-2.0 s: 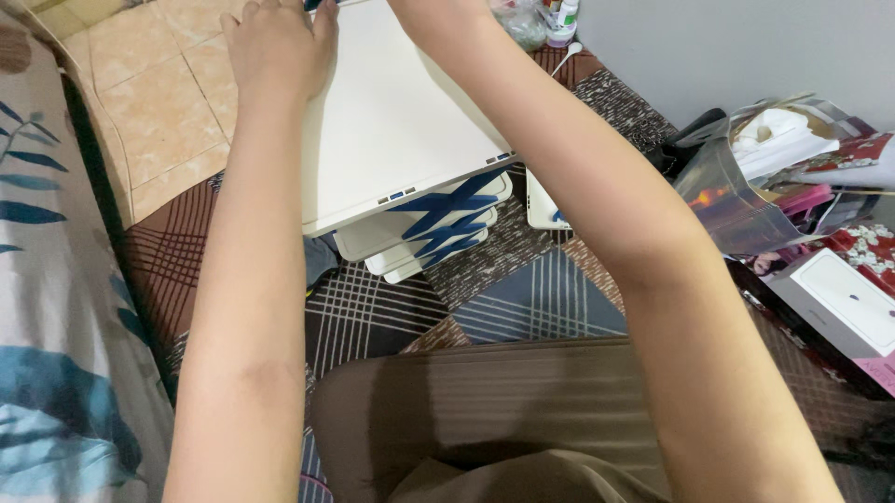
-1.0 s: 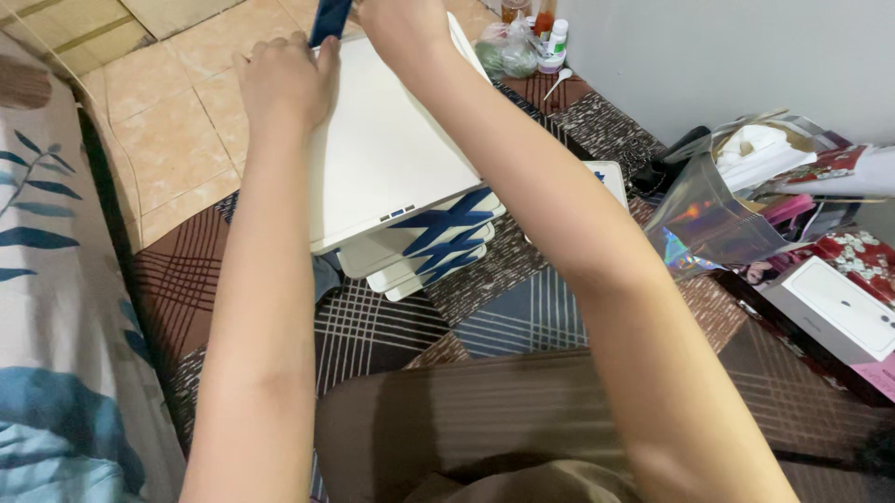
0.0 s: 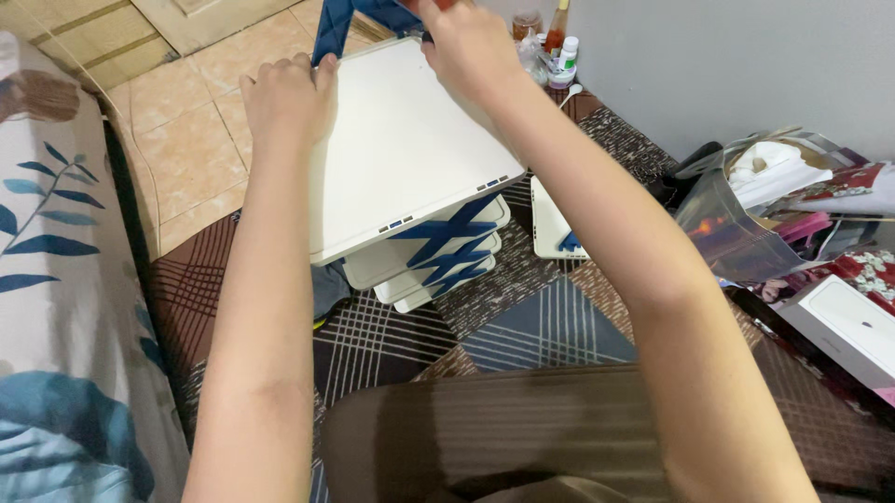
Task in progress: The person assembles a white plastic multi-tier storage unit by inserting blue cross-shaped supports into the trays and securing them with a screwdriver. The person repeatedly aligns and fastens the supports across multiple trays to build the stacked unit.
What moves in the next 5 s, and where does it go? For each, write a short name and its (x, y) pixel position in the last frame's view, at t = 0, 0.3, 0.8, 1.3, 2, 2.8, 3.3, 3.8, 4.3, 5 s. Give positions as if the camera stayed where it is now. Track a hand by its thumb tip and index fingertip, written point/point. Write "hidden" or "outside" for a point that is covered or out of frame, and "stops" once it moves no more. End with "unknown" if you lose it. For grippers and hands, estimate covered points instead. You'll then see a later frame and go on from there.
white multi-tier plastic rack with blue supports: (411, 175) (410, 176) (411, 179) (409, 178) (409, 178) (383, 191) (379, 195) (386, 189) (388, 183) (388, 182)
black-handled screwdriver: (424, 38) hidden hidden hidden (451, 30) (366, 84) (335, 82) (330, 83) (333, 80) (336, 76)
left hand: (331, 59)/(310, 72) (330, 60)/(313, 72) (332, 60)/(314, 72) (329, 60)/(313, 73) (329, 64)/(311, 77) (296, 57)/(301, 63) (309, 66)/(309, 70) (302, 62)/(306, 68) stops
right hand: (428, 45)/(427, 18) (430, 37)/(444, 31) (435, 61)/(432, 42) (417, 21)/(417, 8) (451, 32)/(450, 30) (366, 90)/(364, 67) (347, 91)/(337, 72) (348, 107)/(324, 80) (334, 89)/(327, 69) (337, 87)/(331, 67)

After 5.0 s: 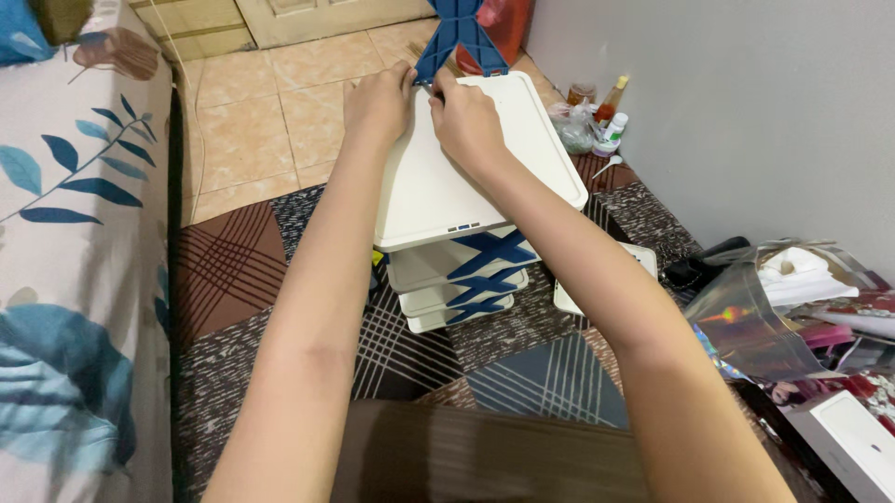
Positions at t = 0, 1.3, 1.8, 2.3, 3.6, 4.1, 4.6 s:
blue cross-shaped support: (459, 24) (459, 24) (455, 19) outside outside outside (583, 18)
black-handled screwdriver: (438, 95) (448, 96) hidden hidden (465, 83) (471, 128) (485, 134)
left hand: (414, 73)/(412, 78) (413, 73)/(410, 75) (401, 79)/(419, 36) (388, 85)/(407, 38) (368, 43)/(372, 43) (368, 41)/(373, 44) (524, 80)/(525, 84)
right hand: (435, 105)/(435, 86) (438, 99)/(444, 89) (434, 106)/(421, 84) (431, 73)/(416, 64) (459, 96)/(467, 81) (477, 142)/(471, 108) (652, 68)/(641, 44)

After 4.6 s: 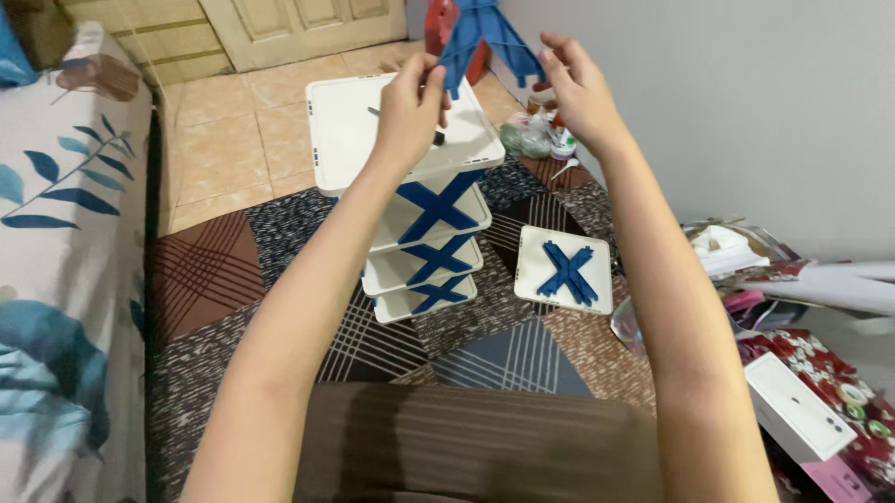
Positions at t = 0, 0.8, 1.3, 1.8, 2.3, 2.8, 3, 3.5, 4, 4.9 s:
white multi-tier plastic rack with blue supports: (417, 189) (417, 189) (417, 189) (417, 189) (417, 189) (410, 186) (413, 180) (438, 145) (427, 217) (441, 205)
blue cross-shaped support: (482, 20) (601, 240) (585, 246) (589, 245) (528, 266) stops
black-handled screwdriver: (435, 137) (435, 137) (435, 137) (435, 137) (435, 137) (408, 131) (481, 84) (565, 124) (544, 193) (585, 149)
left hand: (442, 72)/(445, 76) (562, 266)/(564, 259) (549, 273)/(546, 266) (548, 273)/(543, 261) (527, 171)/(524, 167) (352, 149)/(328, 160) (357, 150)/(345, 151) (370, 170)/(357, 147) (332, 161)/(324, 192) (367, 107)/(353, 140)
right hand: (546, 60)/(540, 42) (618, 277)/(615, 272) (602, 279)/(607, 278) (591, 287)/(600, 280) (564, 136)/(570, 124) (423, 134)/(437, 121) (478, 100)/(502, 102) (524, 158)/(541, 153) (521, 201)/(522, 207) (543, 151)/(544, 153)

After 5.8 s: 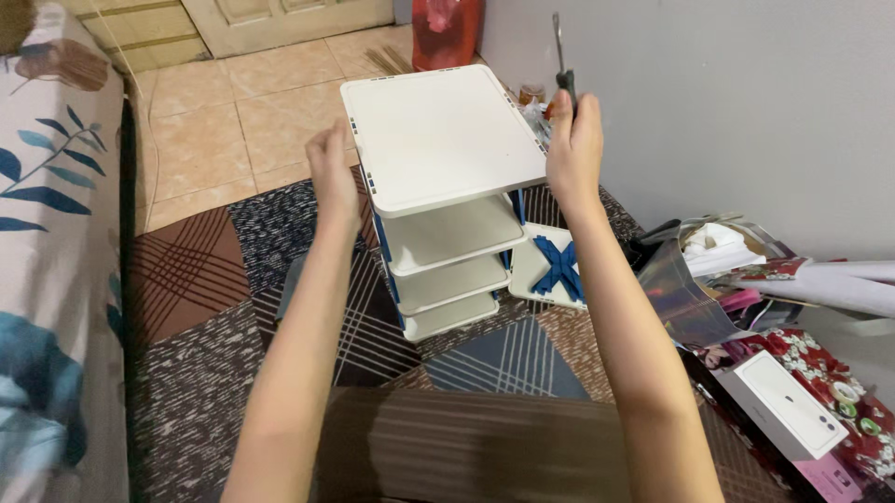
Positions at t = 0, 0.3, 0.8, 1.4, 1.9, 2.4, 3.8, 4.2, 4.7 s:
white multi-tier plastic rack with blue supports: (442, 184) (441, 187) (423, 185) (424, 183) (427, 185) (427, 187) (434, 189) stops
black-handled screwdriver: (565, 77) (530, 80) (519, 99) (521, 108) (553, 97) (525, 221) (532, 192) (532, 192) (523, 188)
left hand: (342, 125)/(340, 130) (380, 154)/(369, 130) (341, 146)/(345, 120) (349, 147)/(349, 118) (352, 151)/(348, 122) (455, 120)/(461, 86) (489, 143)/(492, 115) (498, 151)/(498, 121) (478, 205)/(490, 145)
right hand: (562, 98)/(562, 122) (517, 91)/(517, 84) (511, 77)/(518, 114) (514, 94)/(520, 125) (559, 83)/(549, 114) (565, 201)/(532, 211) (543, 214)/(525, 204) (551, 211)/(536, 203) (537, 205)/(521, 195)

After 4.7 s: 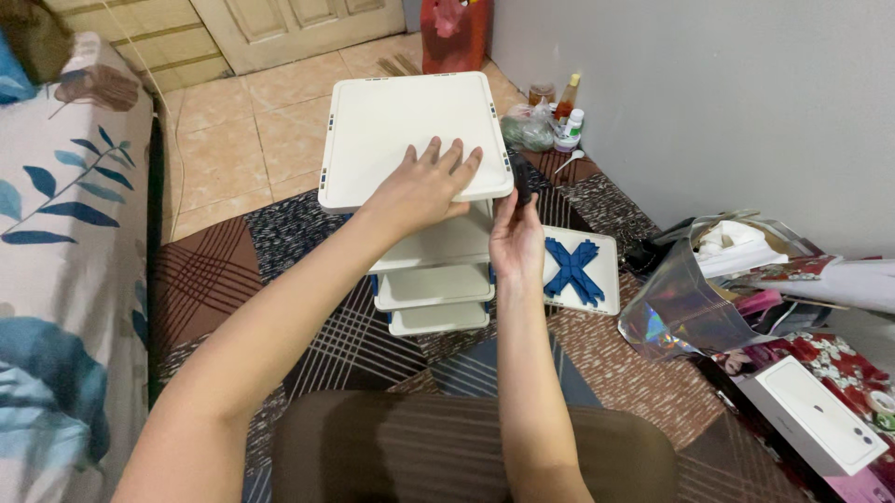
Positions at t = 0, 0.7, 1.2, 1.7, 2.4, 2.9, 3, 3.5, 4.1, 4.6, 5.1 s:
black-handled screwdriver: (522, 189) (519, 219) (529, 196) (514, 233) (584, 190) (477, 235) (516, 203) (538, 137) (478, 231) (467, 213) (459, 212)
left hand: (466, 210)/(475, 148) (468, 212)/(479, 149) (467, 214)/(478, 152) (465, 215)/(477, 152) (342, 205)/(306, 159) (316, 171)/(338, 162) (325, 167)/(339, 157) (420, 210)/(405, 207) (423, 171)/(418, 192) (426, 170)/(419, 194) (403, 169)/(411, 177)
right hand: (536, 206)/(519, 196) (543, 215)/(527, 207) (541, 206)/(528, 199) (521, 218)/(511, 210) (582, 177)/(585, 173) (474, 238)/(484, 232) (487, 217)/(509, 215) (516, 136)/(530, 152) (471, 239)/(470, 206) (469, 220)/(456, 183) (456, 213)/(449, 184)

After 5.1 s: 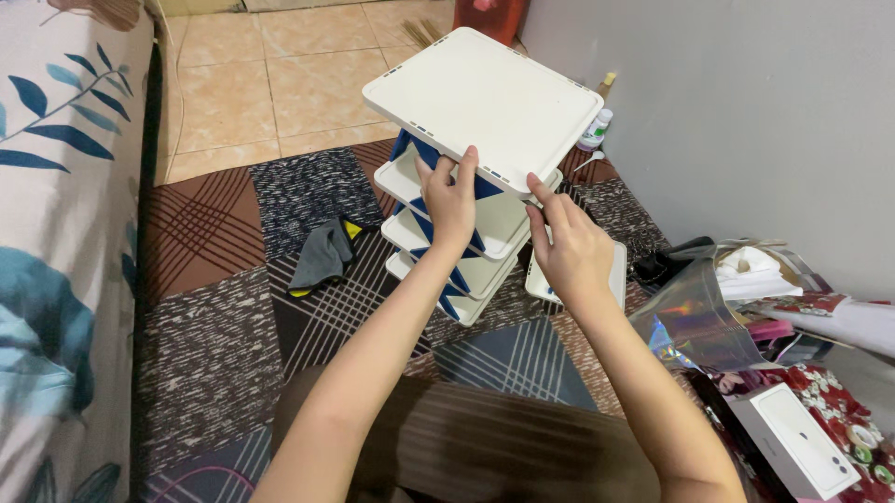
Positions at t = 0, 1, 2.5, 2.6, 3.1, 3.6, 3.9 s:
left hand: (471, 151)/(471, 159) (449, 147)/(457, 152) stops

